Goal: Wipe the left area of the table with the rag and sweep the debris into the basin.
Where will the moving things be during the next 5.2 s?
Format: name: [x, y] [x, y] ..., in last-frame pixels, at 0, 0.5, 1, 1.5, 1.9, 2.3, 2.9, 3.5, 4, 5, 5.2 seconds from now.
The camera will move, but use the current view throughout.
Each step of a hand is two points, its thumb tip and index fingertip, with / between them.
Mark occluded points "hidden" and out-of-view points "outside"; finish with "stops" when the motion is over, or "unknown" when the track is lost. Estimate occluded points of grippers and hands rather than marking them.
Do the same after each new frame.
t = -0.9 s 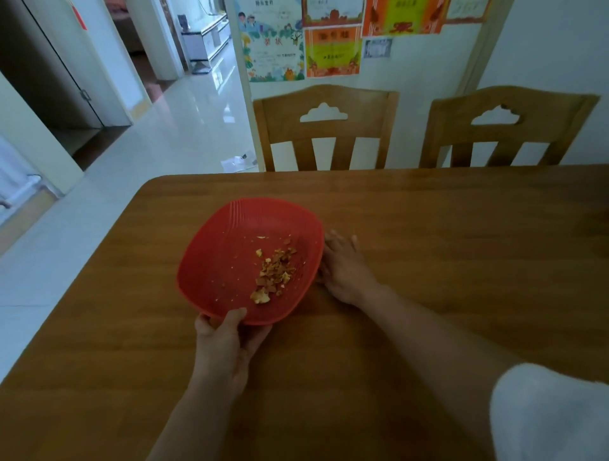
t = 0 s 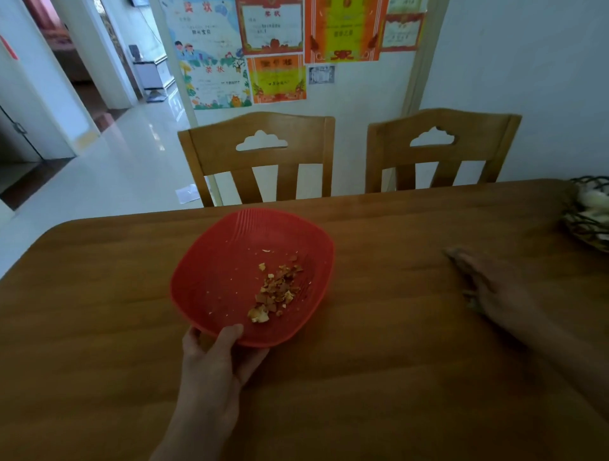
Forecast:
red plastic basin: [253, 277] [282, 275] [328, 261] [368, 267] [411, 297] [445, 328] [438, 415] outside outside outside outside
grey-green rag: [468, 280] [365, 237] [542, 241] [510, 256] outside [602, 371] outside outside outside outside outside
pile of food crumbs: [276, 290] [304, 290] [348, 277] [391, 286] [436, 318] [470, 357] [471, 460] outside outside outside outside
left hand: [239, 321]/[214, 303] [269, 316]/[244, 296] [314, 298]/[290, 279] [357, 307]/[330, 285] [401, 341]/[367, 313] [436, 383]/[388, 342] outside/[366, 433] outside outside outside outside
right hand: [473, 272]/[454, 254] [365, 239]/[356, 229] [537, 243]/[539, 241] [511, 256]/[503, 239] outside outside/[584, 354] outside outside outside outside/[90, 440] outside/[11, 450]

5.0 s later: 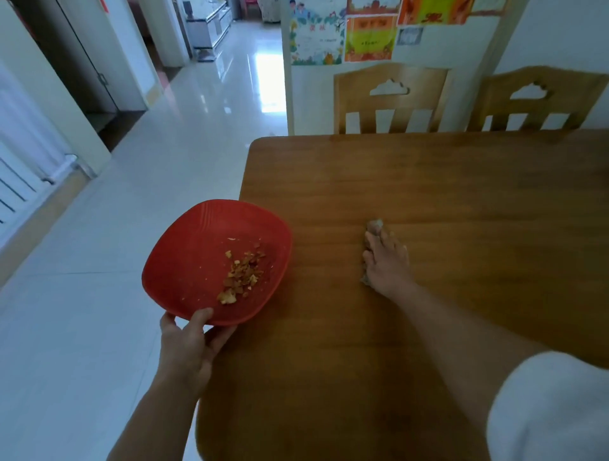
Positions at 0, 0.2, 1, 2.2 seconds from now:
red plastic basin: [217, 261] [176, 274] [132, 313] hidden
grey-green rag: [373, 247] [327, 250] [149, 311] hidden
pile of food crumbs: [242, 276] [203, 285] [170, 350] hidden
left hand: [214, 308]/[193, 295] [176, 322]/[156, 308] [149, 379]/[107, 357] unknown
right hand: [368, 248]/[368, 233] [322, 253]/[324, 235] [163, 319]/[129, 290] unknown

